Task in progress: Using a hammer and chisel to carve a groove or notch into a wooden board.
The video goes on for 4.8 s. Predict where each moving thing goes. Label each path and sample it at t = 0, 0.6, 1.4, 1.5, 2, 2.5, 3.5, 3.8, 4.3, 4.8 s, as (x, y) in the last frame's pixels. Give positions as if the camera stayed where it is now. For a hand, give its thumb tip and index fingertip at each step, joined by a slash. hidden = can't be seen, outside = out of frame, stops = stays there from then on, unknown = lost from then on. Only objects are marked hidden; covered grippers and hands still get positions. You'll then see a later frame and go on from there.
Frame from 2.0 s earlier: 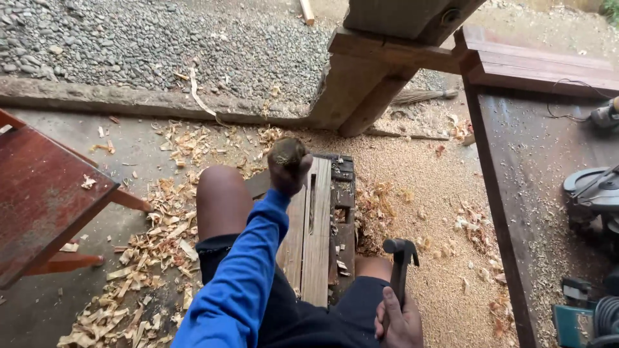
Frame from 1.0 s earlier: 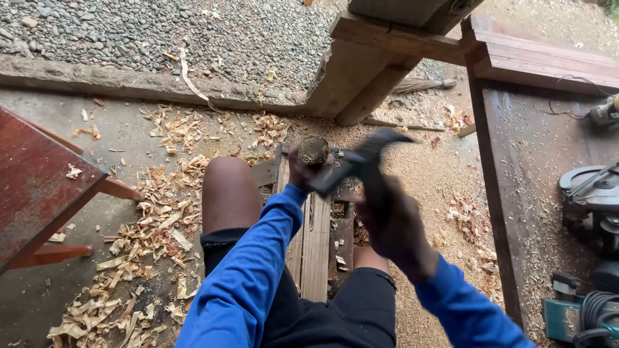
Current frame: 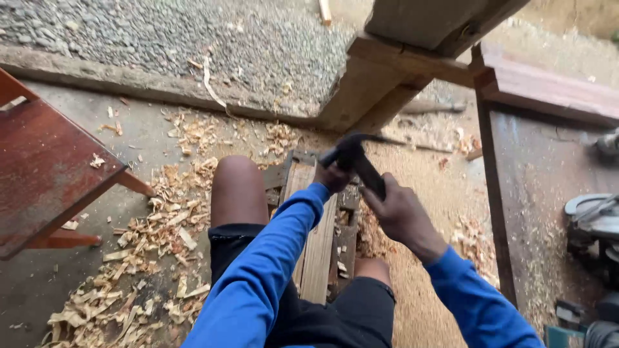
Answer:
claw hammer: (366, 172) (365, 179) (550, 224) outside (610, 189) (408, 225) (521, 214) (595, 259) (588, 260) (407, 252)
wide chisel with mushroomed wooden handle: (335, 172) (329, 178) (342, 177) (349, 178) (348, 176) (299, 176) (331, 206) (338, 199) (339, 193) (308, 191)
left hand: (358, 169)/(353, 160) (338, 170)/(336, 159) (353, 179)/(345, 169) (357, 178)/(349, 167) (358, 177)/(354, 169) (302, 164)/(310, 164) (346, 206)/(337, 194) (354, 201)/(351, 189) (353, 195)/(351, 185) (320, 189)/(317, 195)
right hand: (376, 186)/(388, 191) (364, 201)/(376, 204) (526, 244)/(489, 238) (546, 231)/(501, 225) (465, 195)/(452, 195) (398, 237)/(395, 245) (504, 245)/(471, 237) (553, 278)/(509, 235) (550, 251)/(516, 232) (399, 271)/(394, 288)

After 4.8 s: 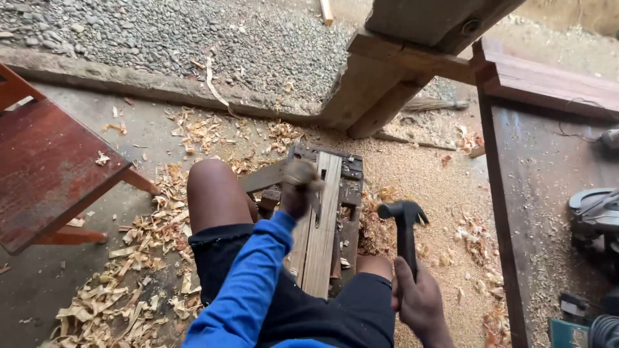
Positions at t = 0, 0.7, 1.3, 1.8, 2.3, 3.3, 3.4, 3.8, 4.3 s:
claw hammer: (406, 242) (398, 246) (395, 214) (380, 239) (438, 249) (533, 266) (511, 267) (404, 302) (388, 285)
wide chisel with mushroomed wooden handle: (305, 186) (323, 208) (332, 210) (300, 211) (403, 266) (538, 264) stops
narrow chisel with dark wooden handle: (337, 249) (337, 249) (337, 249) (337, 249) (337, 249) (337, 249) (337, 224) (349, 180) (315, 170)
left hand: (317, 183)/(315, 190) (341, 213)/(335, 201) (349, 212)/(346, 197) (326, 207)/(321, 203) (396, 332)/(413, 337) (316, 266)/(324, 263) (324, 266)/(333, 260) (294, 151)/(320, 160) (307, 151)/(301, 148)
right hand: (399, 261)/(394, 278) (397, 264)/(388, 277) (395, 235)/(400, 237) (375, 255)/(381, 258) unknown

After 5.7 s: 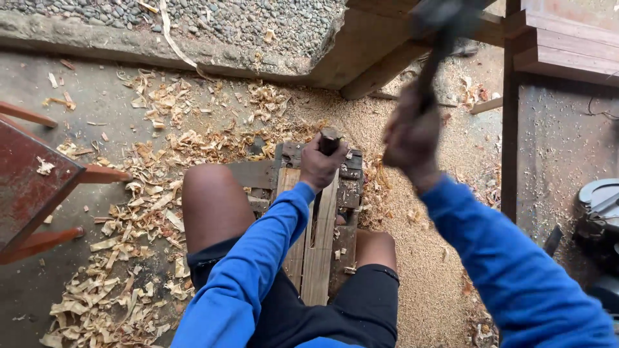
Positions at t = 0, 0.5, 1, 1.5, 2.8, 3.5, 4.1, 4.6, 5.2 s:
claw hammer: (430, 68) (354, 136) (357, 143) (408, 116) (356, 133) (404, 59) (399, 275) (393, 285) (396, 287)
narrow chisel with dark wooden handle: (326, 159) (323, 153) (322, 155) (320, 143) (319, 155) (321, 159) (377, 228) (376, 190) (395, 191)
left hand: (345, 145)/(338, 146) (341, 143)/(335, 148) (342, 151)/(336, 156) (338, 136)/(332, 144) (338, 147)/(332, 156) (341, 154)/(334, 160) (346, 238)/(337, 210) (337, 166)/(320, 138) (372, 155)/(360, 156)
right hand: (395, 99)/(393, 100) (364, 118)/(369, 131) (354, 159)/(364, 165) (397, 138)/(403, 140) (357, 143)/(366, 150) (377, 91)/(379, 100) (391, 276)/(388, 287) (386, 290)/(384, 298) (386, 289)/(383, 299)

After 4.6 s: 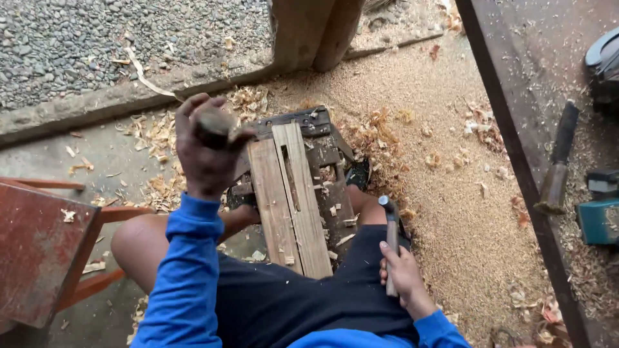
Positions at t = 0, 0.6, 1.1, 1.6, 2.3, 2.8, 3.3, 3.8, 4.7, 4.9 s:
claw hammer: (392, 242) (392, 242) (403, 56) (311, 48) (305, 83) (302, 103) (316, 62) (312, 55) (323, 127) (344, 141)
narrow chisel with dark wooden handle: (217, 135) (282, 143) (289, 141) (291, 135) (290, 137) (289, 134) (291, 148) stops
left hand: (253, 138)/(229, 120) (303, 122)/(298, 127) (306, 120)/(298, 123) (301, 116)/(296, 122) (300, 113)/(295, 122) (301, 118)/(294, 124) (310, 137)/(302, 141) (304, 135)/(299, 141) (307, 141)/(301, 144) (304, 141)/(300, 142)
right hand: (384, 247)/(387, 257) (380, 246)/(383, 257) (373, 95)/(375, 95) (304, 71)/(313, 81) (307, 51)/(316, 61) (310, 91)/(320, 98) (314, 77)/(321, 79) (314, 75)/(326, 71) (328, 148)/(331, 138) (341, 160)/(347, 150)

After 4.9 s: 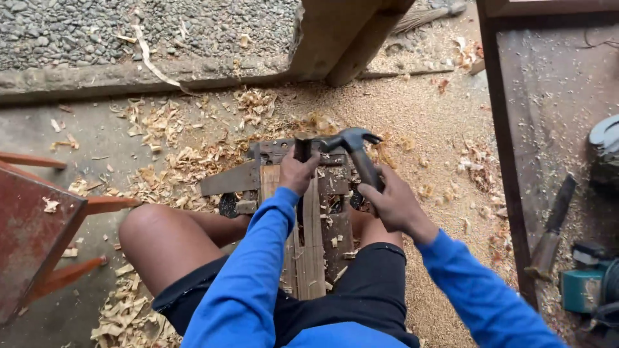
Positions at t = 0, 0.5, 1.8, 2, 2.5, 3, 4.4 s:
claw hammer: (366, 169) (380, 255) (321, 132) (328, 140) (356, 126) (384, 58) (350, 79)
narrow chisel with dark wooden handle: (302, 164) (288, 189) (309, 168) (309, 226) (298, 143) (309, 155) (307, 170)
left hand: (319, 157)/(313, 156) (308, 167)/(303, 172) (323, 165)/(319, 166) (326, 209)/(322, 209) (324, 126)/(316, 127) (330, 138)/(322, 137) (323, 164)/(316, 162)
right hand: (360, 189)/(366, 178) (368, 265)/(371, 263) (321, 148)/(333, 144) (324, 158)/(335, 155) (345, 144)/(352, 144) (369, 63)/(370, 61) (328, 114)/(338, 120)

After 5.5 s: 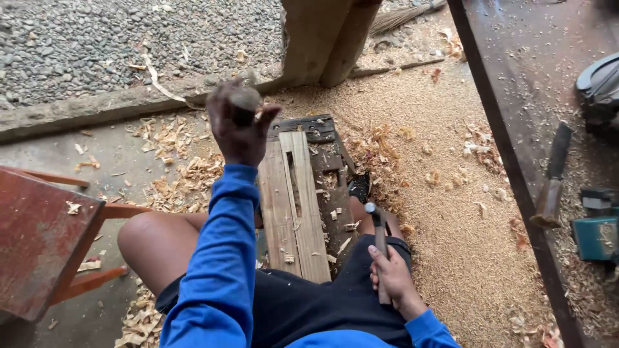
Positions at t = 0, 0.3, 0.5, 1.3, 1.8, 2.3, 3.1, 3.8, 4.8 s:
claw hammer: (381, 244) (383, 242) (379, 239) (368, 247) (393, 335) outside (341, 282) outside (339, 288)
narrow chisel with dark wooden handle: (245, 114) (252, 170) (260, 195) (306, 237) (314, 240) (311, 244) (311, 233) (309, 249) (306, 240)
left hand: (278, 109)/(248, 95) (275, 157)/(262, 145) (281, 183)/(267, 172) (309, 265)/(315, 259) (321, 265)/(326, 258) (318, 261)/(325, 255) (312, 230)/(318, 230) (311, 266)/(321, 264) (308, 257)/(317, 257)
right hand: (371, 248)/(374, 256) (374, 245)/(375, 252) (370, 242)/(373, 250) (360, 240)/(358, 247) (370, 318)/(380, 294) outside/(357, 340) (339, 294)/(348, 284) outside/(355, 344) (341, 304)/(348, 298)

